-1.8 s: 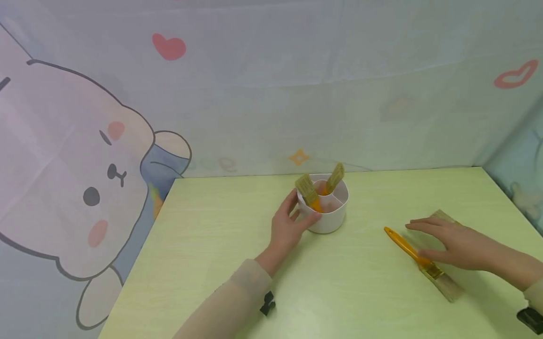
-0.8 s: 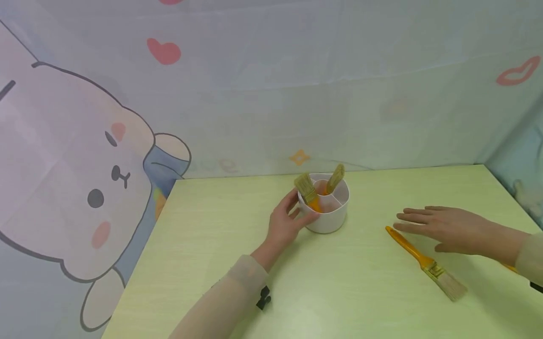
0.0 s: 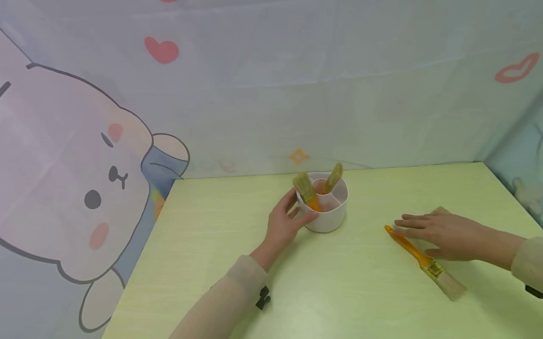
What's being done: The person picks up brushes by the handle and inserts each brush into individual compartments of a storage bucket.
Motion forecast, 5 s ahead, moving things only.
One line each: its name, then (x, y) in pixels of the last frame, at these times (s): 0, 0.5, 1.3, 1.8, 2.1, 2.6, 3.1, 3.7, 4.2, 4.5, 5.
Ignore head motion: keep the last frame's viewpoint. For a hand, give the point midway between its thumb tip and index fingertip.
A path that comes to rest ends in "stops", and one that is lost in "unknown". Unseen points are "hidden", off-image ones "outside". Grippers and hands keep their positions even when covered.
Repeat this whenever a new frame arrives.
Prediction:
orange-handled paintbrush: (426, 263) (426, 263) (413, 238) (413, 237) (412, 237) (412, 237) (397, 237) (387, 233) stops
right hand: (398, 238) (389, 240) (390, 215) (406, 225) (399, 229) (399, 224) (387, 230) (376, 229) stops

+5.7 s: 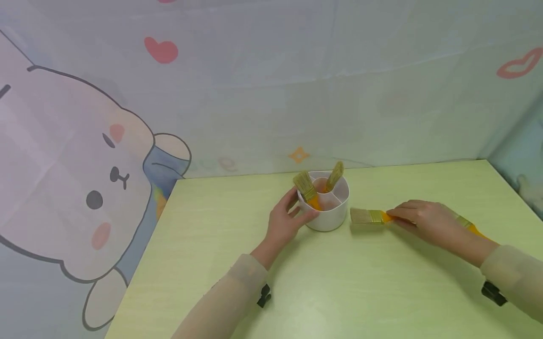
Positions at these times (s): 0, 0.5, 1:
orange-handled paintbrush: (389, 218) (382, 197) (359, 176)
right hand: (380, 216) (374, 199) (354, 180)

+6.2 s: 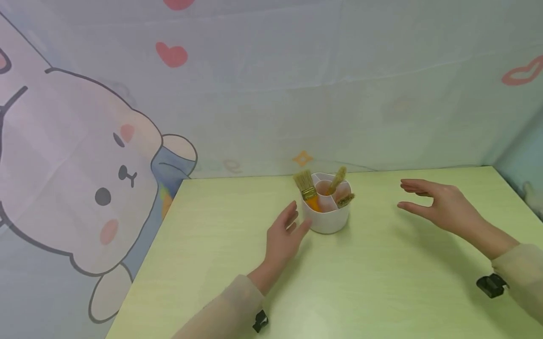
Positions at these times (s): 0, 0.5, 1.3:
right hand: (390, 194) (400, 197) (414, 200)

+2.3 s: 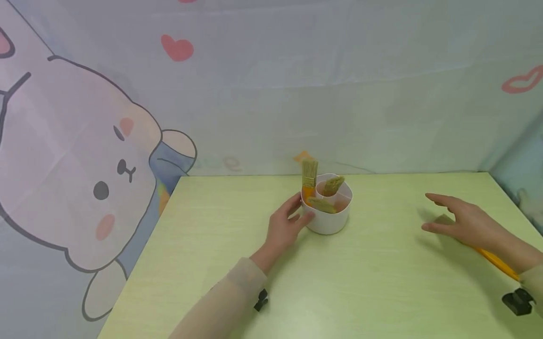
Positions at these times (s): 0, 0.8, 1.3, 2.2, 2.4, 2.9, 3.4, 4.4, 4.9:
orange-handled paintbrush: (485, 252) (485, 252) (485, 252) (485, 252) (485, 252) (485, 252) (485, 252) (473, 244) (471, 243)
left hand: (304, 200) (308, 212) (309, 206) (308, 201) stops
right hand: (414, 207) (414, 208) (416, 209) (420, 217) (423, 217) (432, 218) (446, 222) (456, 237) (456, 238)

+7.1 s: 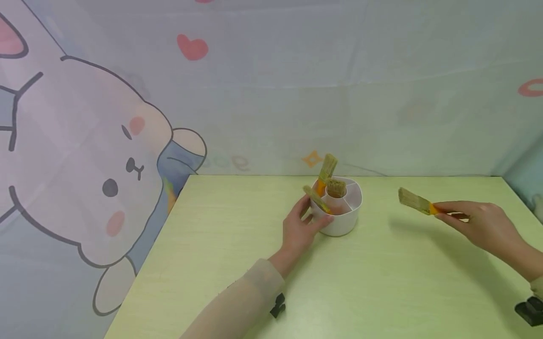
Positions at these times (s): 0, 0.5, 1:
orange-handled paintbrush: (434, 210) (400, 187) (372, 168)
right hand: (425, 210) (391, 190) (365, 171)

